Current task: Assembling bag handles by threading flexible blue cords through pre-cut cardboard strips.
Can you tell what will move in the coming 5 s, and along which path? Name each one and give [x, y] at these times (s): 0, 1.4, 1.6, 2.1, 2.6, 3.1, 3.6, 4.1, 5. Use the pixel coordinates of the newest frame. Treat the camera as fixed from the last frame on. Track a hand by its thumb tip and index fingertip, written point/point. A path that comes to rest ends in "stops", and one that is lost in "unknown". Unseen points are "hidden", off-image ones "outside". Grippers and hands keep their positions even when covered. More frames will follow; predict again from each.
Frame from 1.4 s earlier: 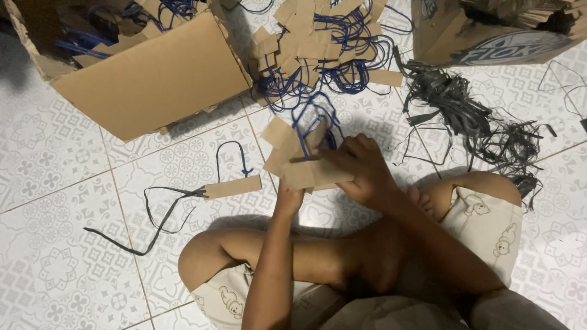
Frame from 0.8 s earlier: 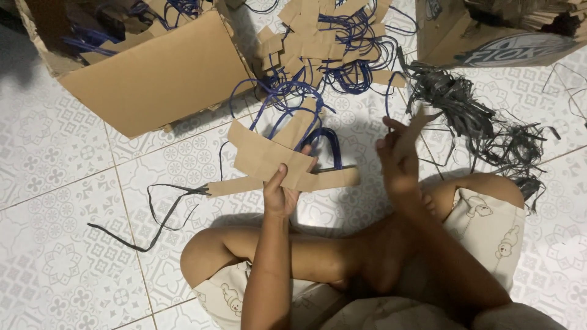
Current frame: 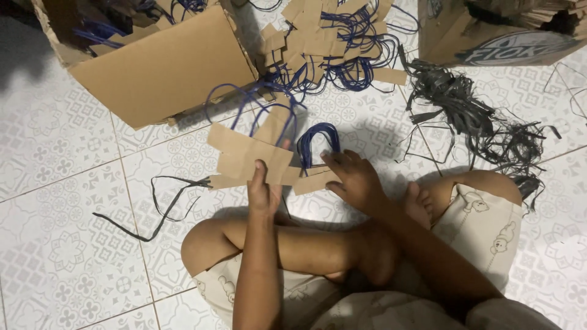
cardboard strip with knotted blue cord: [255, 171] [295, 173] [304, 171] [296, 170] [243, 179] [234, 176] [238, 184] stops
cardboard strip with blue cord: [249, 148] [341, 136] [331, 150] [331, 156] [317, 156] [325, 153] [311, 163] [310, 189] [326, 182]
cardboard strip with blue cord: [273, 126] [301, 139] [326, 148] [342, 148] [355, 140] [363, 137] [343, 139] [320, 150] [336, 156]
left hand: [260, 162]/[260, 140] [270, 159]/[288, 140] [292, 161]/[303, 148] [298, 157]/[306, 149] [227, 182]/[212, 184] [230, 181]/[203, 184] [265, 154]/[266, 147] [288, 172]/[300, 142] [306, 178]/[312, 159]
right hand: [329, 186]/[322, 156] [344, 162]/[361, 138] [333, 172]/[340, 164] [319, 188]/[325, 173] [334, 174]/[340, 172] [339, 167]/[346, 166] [334, 176]/[334, 173] [329, 185]/[327, 177] [350, 172]/[356, 154]

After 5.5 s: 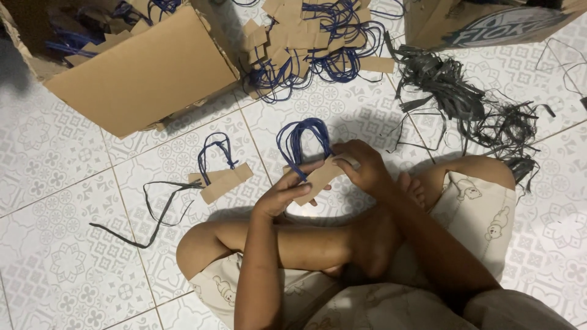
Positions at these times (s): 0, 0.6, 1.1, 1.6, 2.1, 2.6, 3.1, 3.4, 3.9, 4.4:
cardboard strip with blue cord: [321, 172] [322, 171] [355, 115] [349, 124] [312, 176] [320, 180] [320, 187] [319, 183] [319, 188] [326, 189]
left hand: [310, 189]/[321, 163] [300, 178]/[301, 163] [289, 161]/[281, 159] [295, 159]/[289, 162] [286, 162]/[283, 162] [296, 163]/[294, 162] [295, 169]/[298, 170] [293, 169]/[296, 166] [294, 169]/[298, 170] [299, 170]/[306, 170]
right hand: [336, 160]/[335, 154] [335, 170]/[338, 162] [381, 132]/[382, 125] [373, 134]/[374, 130] [341, 162]/[340, 157] [346, 149]/[339, 144] [340, 160]/[338, 154] stops

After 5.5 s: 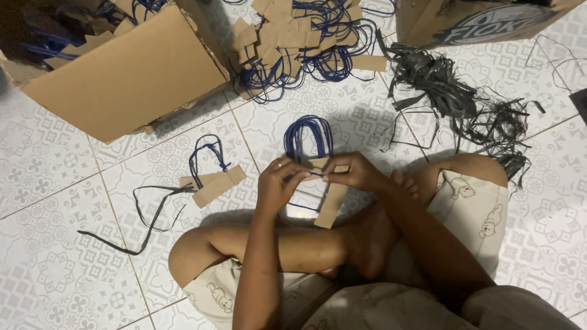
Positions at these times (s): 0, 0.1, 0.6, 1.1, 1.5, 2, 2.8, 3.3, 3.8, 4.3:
cardboard strip with blue cord: [331, 202] [331, 201] [351, 124] [343, 125] stops
left hand: [310, 175]/[308, 174] [309, 174]/[308, 173] [314, 182]/[307, 148] [306, 182]/[304, 151] [300, 182]/[299, 142] [297, 184]/[292, 141] [301, 183]/[296, 158] stops
right hand: [325, 179]/[325, 176] [326, 179]/[324, 175] [373, 128]/[380, 118] [336, 177]/[336, 141] [332, 177]/[330, 147] [328, 179]/[326, 145] [334, 165]/[325, 151] [333, 169]/[324, 152] [330, 174]/[324, 152] [322, 186]/[327, 144]

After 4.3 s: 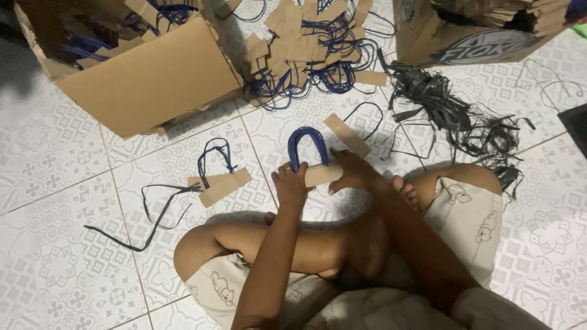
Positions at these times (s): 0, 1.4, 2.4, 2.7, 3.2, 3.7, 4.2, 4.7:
cardboard strip with blue cord: [348, 136] [343, 132] [303, 174] [297, 175] [298, 172] [305, 177] [303, 177] [298, 173]
left hand: [310, 189]/[303, 166] [320, 192]/[300, 153] [304, 163]/[305, 156] [325, 178]/[310, 154] [322, 177]/[309, 164] [330, 173]/[319, 167] [327, 178]/[316, 171] [324, 179]/[313, 167]
right hand: [328, 193]/[333, 153] [343, 152]/[355, 134] [331, 157]/[345, 139] [320, 163]/[322, 159] [339, 145]/[333, 145] [328, 152]/[323, 157] [322, 157]/[319, 163] [336, 146]/[330, 141]

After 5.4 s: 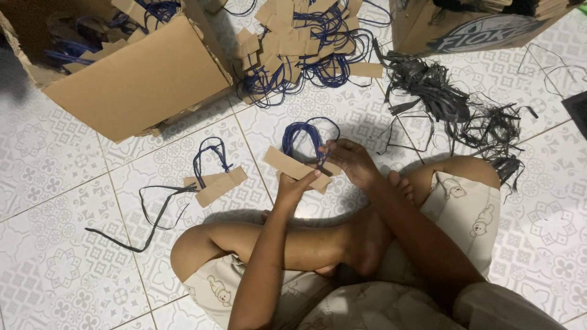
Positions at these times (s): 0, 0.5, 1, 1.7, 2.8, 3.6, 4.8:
left hand: [319, 174]/[312, 167] [318, 175]/[311, 168] [316, 171]/[306, 162] [314, 172]/[306, 163] [315, 173]/[305, 163] [322, 179]/[317, 170] [307, 166]/[302, 158]
right hand: [331, 143]/[333, 146] [330, 145]/[332, 145] [342, 135]/[329, 132] [327, 148]/[322, 143] [328, 146]/[322, 139] [341, 135]/[340, 134] [315, 171]/[316, 159]

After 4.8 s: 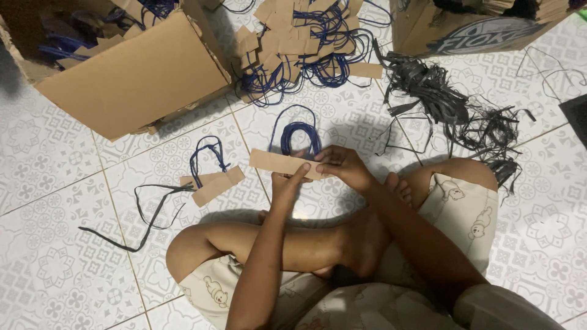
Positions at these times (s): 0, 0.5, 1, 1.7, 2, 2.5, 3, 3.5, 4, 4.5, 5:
cardboard strip with blue cord: [285, 165] [285, 163] [307, 171] [308, 172] hidden hidden hidden hidden hidden hidden hidden
left hand: [308, 165]/[303, 157] [305, 163]/[300, 161] [295, 169]/[289, 171] [301, 176]/[287, 172] [311, 176]/[306, 153] [318, 185]/[311, 154] [320, 183]/[310, 158] [323, 180]/[311, 156] [323, 179]/[311, 159] [337, 166]/[308, 138] [283, 120]/[280, 116]
right hand: [316, 170]/[317, 157] [309, 175]/[315, 170] [332, 166]/[333, 160] [325, 170]/[327, 159] [325, 170]/[326, 159] [331, 186]/[327, 153] [334, 176]/[328, 155] [331, 171]/[325, 159] [322, 188]/[320, 152] [318, 104]/[321, 95] [311, 57]/[311, 37]

